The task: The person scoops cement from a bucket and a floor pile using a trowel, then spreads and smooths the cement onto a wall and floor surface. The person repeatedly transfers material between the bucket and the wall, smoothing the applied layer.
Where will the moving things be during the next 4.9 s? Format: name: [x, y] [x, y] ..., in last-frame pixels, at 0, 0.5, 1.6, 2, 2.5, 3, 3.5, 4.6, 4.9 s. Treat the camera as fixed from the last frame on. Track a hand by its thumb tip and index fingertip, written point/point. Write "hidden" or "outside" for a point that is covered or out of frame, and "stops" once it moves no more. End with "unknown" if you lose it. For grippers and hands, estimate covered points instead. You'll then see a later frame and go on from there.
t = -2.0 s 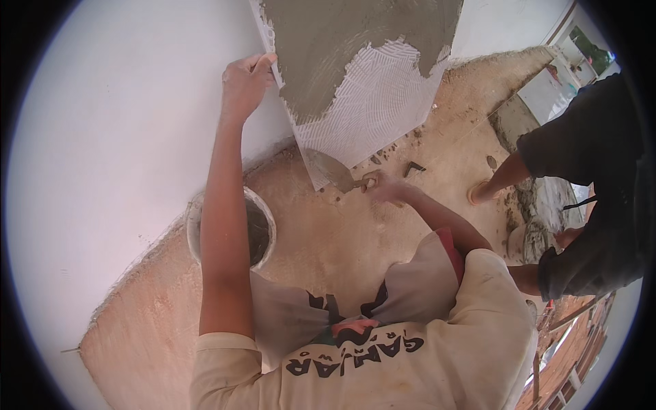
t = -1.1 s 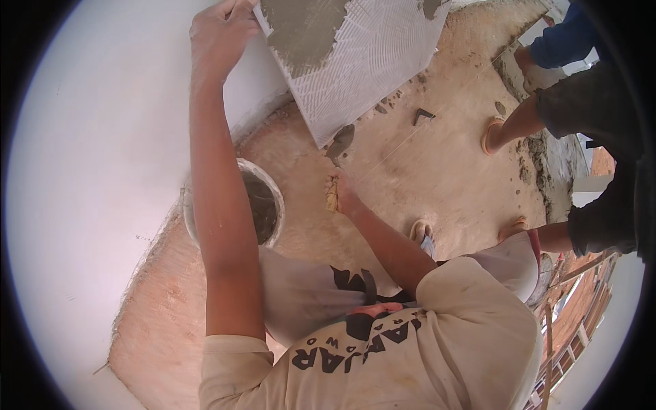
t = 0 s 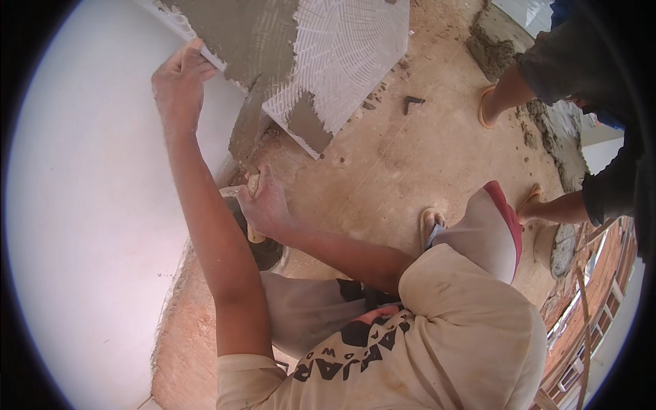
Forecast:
trowel with wooden handle: [246, 159] [275, 142] [282, 144] [321, 160] [239, 144] [310, 116] [335, 145] [329, 142] [316, 152]
left hand: [201, 41]/[200, 52] [204, 45]/[208, 51] [201, 45]/[205, 53] [203, 43]/[207, 53] [201, 45]/[209, 58] [185, 62]/[195, 67] [211, 55]/[212, 69] stops
right hand: [244, 186]/[258, 167] [265, 162]/[281, 149] [274, 179]/[283, 170] [313, 173]/[315, 173] [242, 171]/[245, 165] [298, 140]/[301, 135] [332, 156]/[334, 158] [317, 153]/[320, 156] [307, 166]/[306, 169]

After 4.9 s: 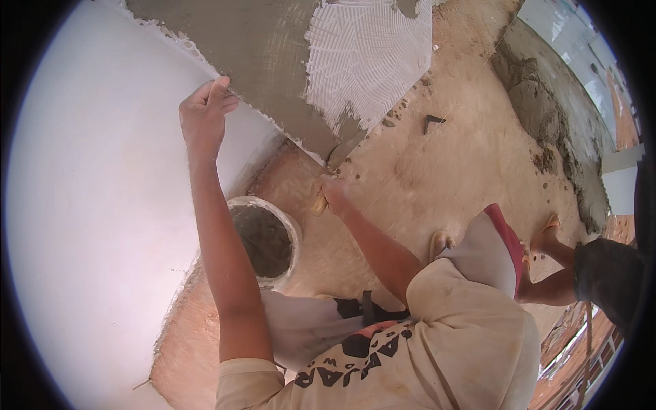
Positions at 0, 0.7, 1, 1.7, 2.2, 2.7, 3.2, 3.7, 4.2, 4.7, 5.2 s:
trowel with wooden handle: [332, 165] [291, 188] [262, 221] [291, 199] [298, 218] [300, 225] [298, 217] [302, 217] [319, 230] [332, 210] [327, 230]
white cement bucket: [260, 242] [244, 251] [260, 239] [269, 231] [275, 230] [278, 231] [282, 234] [285, 234] [288, 232] [287, 230] [291, 227]
left hand: [225, 77]/[229, 85] [207, 234]/[204, 234] [234, 261]/[239, 255] [239, 244]/[237, 235] [248, 242]/[240, 232] [255, 240]/[245, 228] [261, 238]/[249, 224] [264, 238]/[253, 222] [270, 234]/[258, 215] [270, 231]/[259, 213] [278, 228]/[266, 208]
right hand: [322, 179]/[321, 181] [294, 211]/[293, 197] [285, 226]/[279, 209] [311, 210]/[309, 193] [313, 238]/[317, 223] [314, 243]/[318, 229] [317, 237]/[320, 225] [324, 235]/[317, 219] [334, 242]/[331, 228] [339, 216]/[336, 202] [342, 234]/[335, 228]

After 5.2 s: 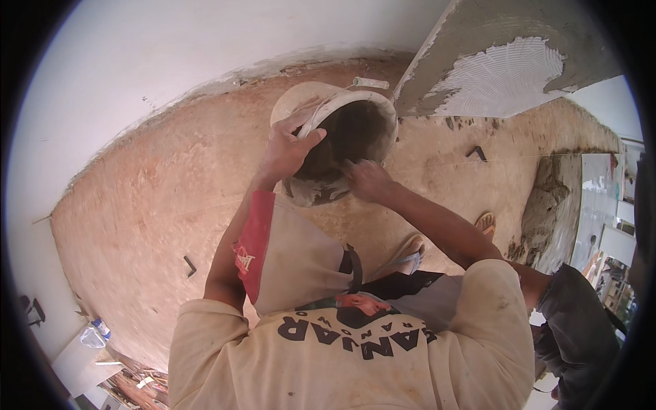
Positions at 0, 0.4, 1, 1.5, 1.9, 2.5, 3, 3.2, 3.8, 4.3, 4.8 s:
trowel with wooden handle: [339, 164] [334, 163] [367, 158] [333, 164] [392, 151] [468, 153] [428, 99] [423, 104] [412, 111] [420, 116] [446, 94]
white cement bucket: [335, 141] [338, 142] [334, 142] [337, 138] [297, 121] [278, 117] [279, 124] stops
left hand: [321, 132]/[324, 103] [326, 129]/[328, 102] [314, 127]/[310, 102] [306, 122]/[307, 98] [234, 112]/[238, 101] [213, 117]/[220, 113] [195, 97]/[189, 92] [250, 37]/[244, 23] [495, 147]/[487, 114] [414, 115]/[420, 97] [379, 93]/[378, 79]
right hand: [352, 178]/[347, 167] [349, 182]/[346, 160] [382, 170]/[379, 163] [342, 180]/[339, 162] [410, 182]/[411, 161] [459, 166]/[458, 171] [409, 99]/[415, 104] [400, 104]/[409, 110] [399, 116]/[406, 118] [407, 120]/[409, 121] [427, 101]/[430, 100]

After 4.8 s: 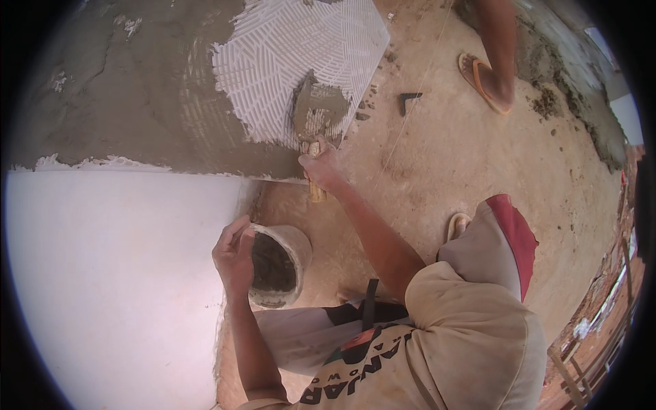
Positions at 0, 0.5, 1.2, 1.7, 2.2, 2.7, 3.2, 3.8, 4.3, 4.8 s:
trowel with wooden handle: [308, 133] [307, 144] [328, 136] [329, 165] [338, 151] [259, 171] [275, 171] [269, 141] [233, 183] [259, 137]
left hand: [249, 231]/[245, 220] [243, 245]/[240, 234] [242, 231]/[240, 223] [240, 231]/[233, 218] [244, 237]/[235, 222] [241, 225]/[233, 212] [227, 236]/[223, 225] [218, 237]/[217, 230] [184, 241]/[186, 232] [215, 280]/[200, 287]
right hand: [303, 158]/[308, 151] [298, 165]/[302, 163] [327, 159]/[336, 147] [320, 181]/[330, 177] [329, 168]/[330, 170] [269, 197]/[273, 185] [267, 196]/[272, 190] [261, 173]/[272, 157] [253, 212]/[258, 192] [262, 168]/[266, 162]

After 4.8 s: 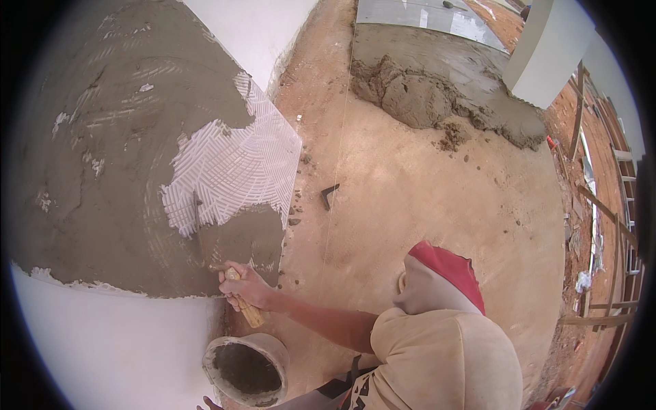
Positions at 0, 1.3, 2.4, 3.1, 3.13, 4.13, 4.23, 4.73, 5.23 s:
trowel with wooden handle: [212, 261] [258, 319] [251, 325] [264, 331] [265, 335] [260, 338] [252, 334] [284, 332] [282, 353]
white cement bucket: [247, 370] [241, 357] [246, 356] [249, 354] [249, 354] [251, 355] stops
left hand: [205, 393]/[193, 401] [215, 365]/[214, 359] [222, 355]/[218, 349] [222, 351]/[217, 346] [222, 352]/[217, 347] [223, 352]/[218, 345] [224, 349]/[219, 342] [229, 350]/[225, 344] [232, 349]/[226, 341]
right hand: [221, 287]/[223, 281] [276, 315]/[272, 311] [267, 330]/[267, 326] [276, 338]/[271, 331] [277, 341]/[274, 335] [278, 334]/[269, 330] [275, 333]/[266, 328] [299, 333]/[300, 329] [293, 360]/[300, 356]

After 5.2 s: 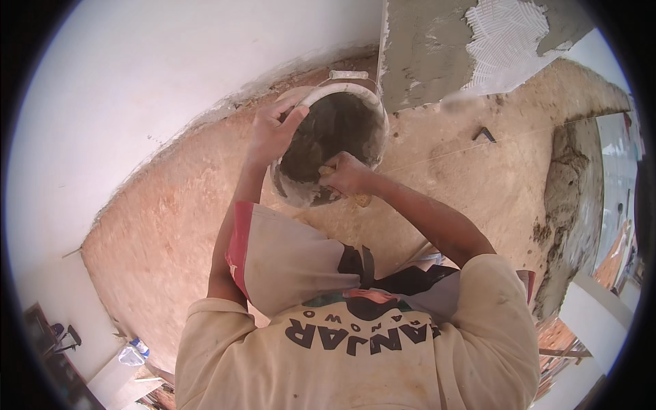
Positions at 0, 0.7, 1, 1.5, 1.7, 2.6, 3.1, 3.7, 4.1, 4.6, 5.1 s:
trowel with wooden handle: [323, 166] [359, 151] [357, 175] [403, 173] [410, 137] [344, 133] [305, 132] [287, 135] [315, 125] [327, 122] [344, 123]
white cement bucket: [328, 142] [302, 130] [299, 127] [274, 128] [278, 131] [267, 146] [257, 150] [242, 163] stops
orange plastic bucket: hidden hidden hidden hidden [292, 377] [292, 377] [292, 377] [291, 375] [247, 365] [178, 296] [143, 241]
left hand: [303, 109]/[304, 96] [256, 99]/[255, 93] [253, 95]/[251, 90] [232, 104]/[234, 99] [252, 96]/[252, 88] [236, 119]/[236, 108] [213, 149]/[217, 147] [305, 378]/[315, 369] [276, 372]/[275, 371] [204, 321]/[200, 321] [160, 264]/[164, 265]
right hand: [324, 182]/[332, 187] [386, 183]/[381, 163] [380, 198]/[376, 178] [426, 188]/[420, 174] [434, 157]/[425, 141] [360, 129]/[356, 133] [345, 147]/[342, 147] [336, 153]/[337, 151] [344, 140]/[344, 138] [352, 140]/[356, 134] [367, 143]/[365, 136]

